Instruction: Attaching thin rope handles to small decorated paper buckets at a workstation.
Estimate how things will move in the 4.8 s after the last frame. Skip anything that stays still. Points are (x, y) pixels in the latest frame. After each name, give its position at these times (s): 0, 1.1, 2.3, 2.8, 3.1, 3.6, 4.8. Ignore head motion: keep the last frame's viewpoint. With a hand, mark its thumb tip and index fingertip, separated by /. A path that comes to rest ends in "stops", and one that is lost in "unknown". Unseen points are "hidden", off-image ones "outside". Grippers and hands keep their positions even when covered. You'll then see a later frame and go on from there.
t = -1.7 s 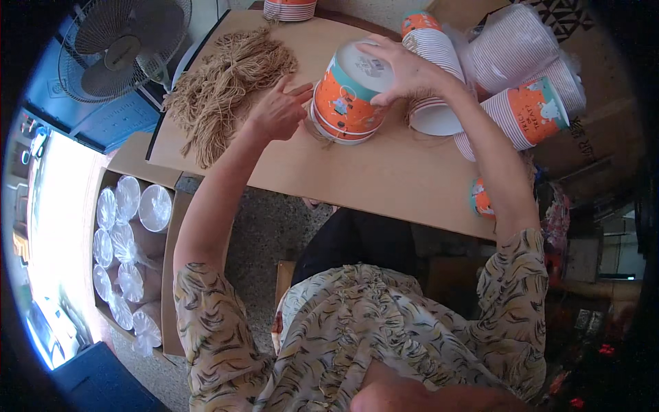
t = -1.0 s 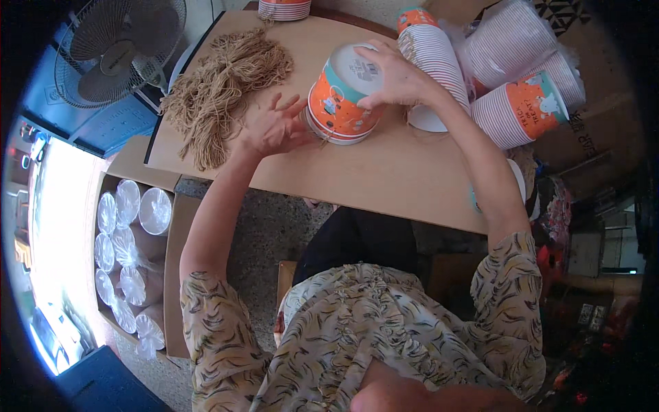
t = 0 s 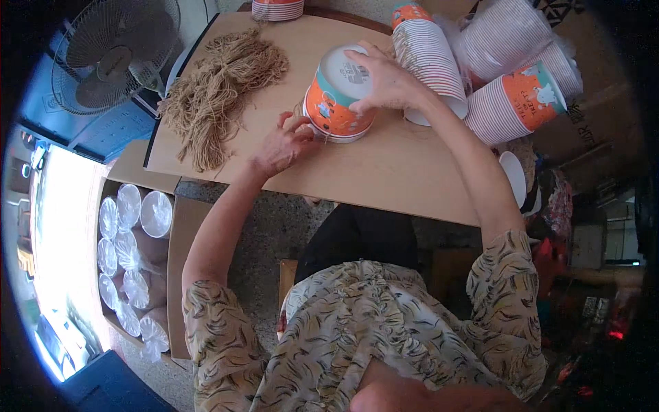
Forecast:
orange Halloween paper bucket with rope handle: hidden hidden (435, 109) (426, 107) (425, 107) (431, 121) (446, 162)
left hand: (306, 149)/(317, 143) (284, 90)/(282, 91) (349, 169)/(354, 162) (400, 102)/(397, 98) (403, 104)/(398, 99) (408, 119)/(403, 102) (377, 184)/(378, 153)
right hand: (358, 108)/(349, 51) (343, 114)/(335, 58) (464, 125)/(468, 121) (452, 110)/(458, 111) (452, 110)/(458, 113) (458, 130)/(466, 134) (479, 159)/(462, 133)

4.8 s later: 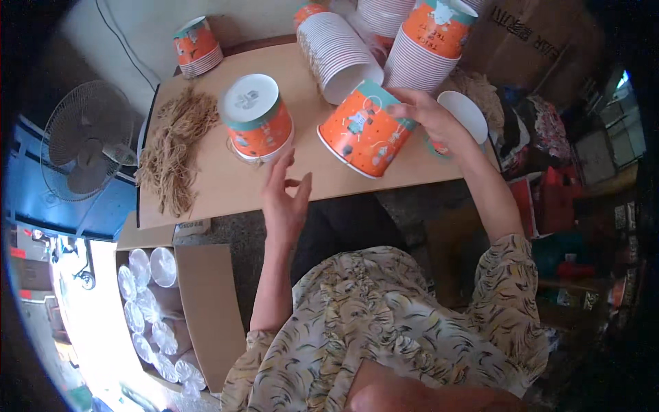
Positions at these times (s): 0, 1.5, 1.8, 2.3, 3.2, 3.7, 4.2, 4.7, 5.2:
orange Halloween paper bucket with rope handle: (367, 129) (347, 86) (343, 81) (335, 71) (321, 66) (318, 70) (304, 69) (268, 53) (249, 88)
left hand: (306, 176)/(294, 149) (288, 154)/(283, 155) (256, 102)/(247, 98) (269, 117)/(257, 111) (265, 142)/(269, 115) (291, 131)/(290, 119) (253, 121)/(251, 128) (212, 112)/(206, 111) (222, 142)/(219, 141)
right hand: (390, 110)/(378, 95) (387, 45)/(367, 46) (394, 26)/(370, 35) (397, 17)/(365, 18) (376, 21)/(351, 24) (370, 32)/(347, 32) (340, 32)/(332, 36) (283, 32)/(285, 13) (257, 81)/(251, 45)

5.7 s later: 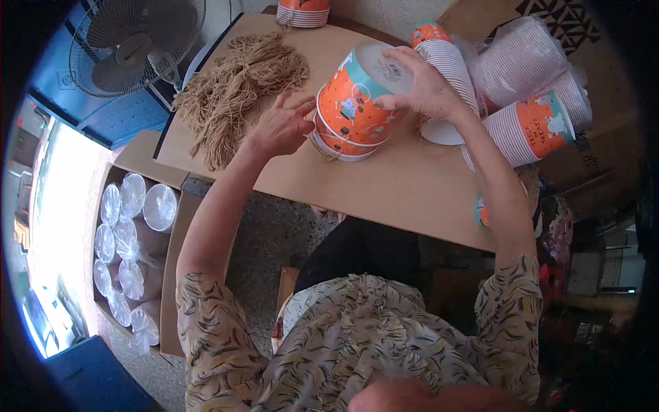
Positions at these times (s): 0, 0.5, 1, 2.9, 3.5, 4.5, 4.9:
orange Halloween paper bucket with rope handle: (362, 95) (354, 104) (353, 108) (352, 108) (358, 111) stops
orange Halloween paper bucket with rope handle: hidden hidden hidden hidden (449, 127) (448, 137) (445, 175)
left hand: (304, 132)/(312, 124) (308, 158)/(318, 149) (333, 161)/(334, 150) (309, 99)/(314, 95) (398, 164)/(402, 156) (423, 137)/(418, 125) (411, 176)/(436, 150)
right hand: (379, 106)/(387, 53) (365, 120)/(370, 63) (368, 119)/(371, 68) (361, 129)/(366, 76) (471, 124)/(479, 121) (463, 148)/(472, 146) (496, 186)/(486, 158)

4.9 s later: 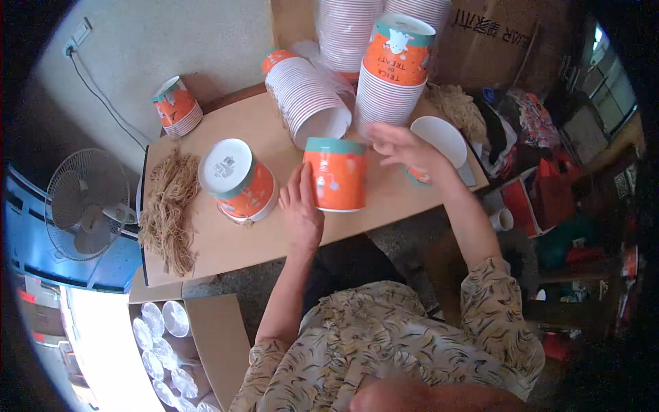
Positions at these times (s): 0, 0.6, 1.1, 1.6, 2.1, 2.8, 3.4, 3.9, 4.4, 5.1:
orange Halloween paper bucket with rope handle: (335, 175) (346, 173) (339, 169) (333, 172) (337, 163) (281, 145) (244, 132) (223, 117) (226, 144) (226, 165)
left hand: (310, 196)/(308, 164) (310, 225)/(300, 201) (294, 208)/(318, 203) (310, 218)/(316, 219) (306, 219)/(309, 221) (244, 197)/(234, 180) (213, 189)/(202, 186) (196, 178)/(189, 176) (206, 194)/(200, 193) (223, 220)/(227, 208)
right hand: (378, 151)/(368, 129) (372, 152)/(361, 128) (374, 143)/(356, 120) (357, 151)/(352, 118) (370, 128)/(358, 114) (331, 78)/(314, 74) (276, 84)/(262, 79) (230, 83)/(234, 73) (233, 117)/(228, 92) (240, 156)/(222, 120)

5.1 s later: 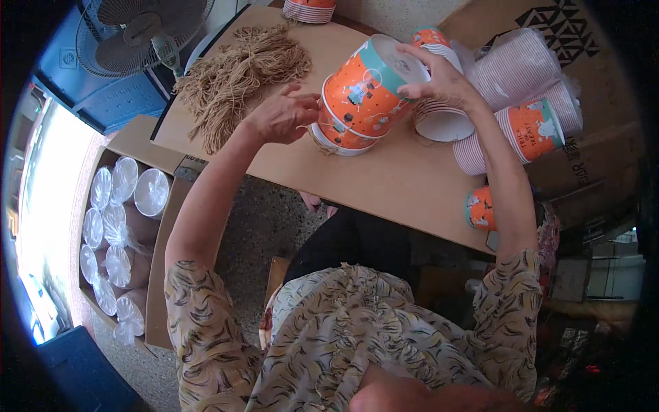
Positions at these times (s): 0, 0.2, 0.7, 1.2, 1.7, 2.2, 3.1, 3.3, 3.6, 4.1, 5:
orange Halloween paper bucket with rope handle: (373, 87) (367, 94) (361, 103) (356, 106) stops
left hand: (301, 127)/(316, 119) (303, 136)/(317, 127) (304, 144)/(317, 139) (319, 165)/(329, 154) (338, 159)/(333, 150) (326, 163)/(328, 155) (315, 110)/(316, 97) (307, 105)/(307, 98) (314, 130)/(313, 121) (305, 114)/(312, 110) (323, 84)/(319, 71)
right hand: (402, 94)/(397, 48) (395, 101)/(390, 50) (384, 115)/(378, 60) (380, 121)/(377, 65) (378, 123)/(373, 67) stops

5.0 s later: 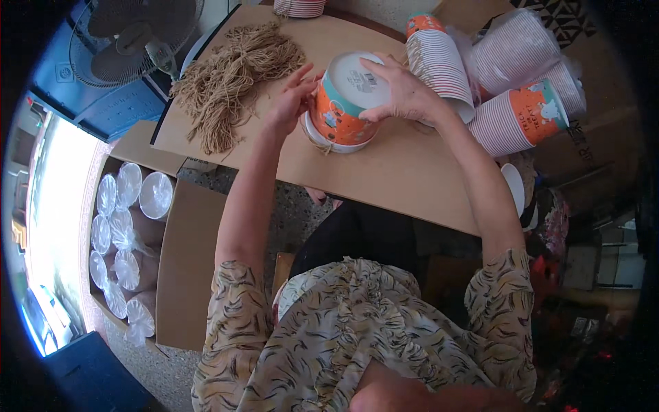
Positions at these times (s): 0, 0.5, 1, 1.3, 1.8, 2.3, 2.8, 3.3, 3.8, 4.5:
orange Halloween paper bucket with rope handle: (347, 99) (343, 97) (347, 97) (349, 87) (349, 81) stops
orange Halloween paper bucket with rope handle: hidden hidden hidden hidden (438, 110) (436, 110) (438, 130) (438, 169) (440, 187) (450, 157)
left hand: (313, 78)/(309, 65) (316, 68)/(321, 63) (339, 156)/(305, 116) (345, 141)/(304, 103) (372, 148)/(368, 138) (419, 101)/(414, 97) (422, 144)/(416, 119) (402, 161)/(420, 141) (408, 194)/(446, 185) (429, 208)/(425, 184)
right hand: (369, 116)/(365, 60) (361, 120)/(356, 60) (360, 120)/(359, 59) (353, 109)/(356, 52) (465, 118)/(473, 114) (459, 115)/(464, 117) (460, 141)/(466, 147) (491, 166)/(475, 157) (474, 169)/(447, 153) (489, 152)/(469, 130)

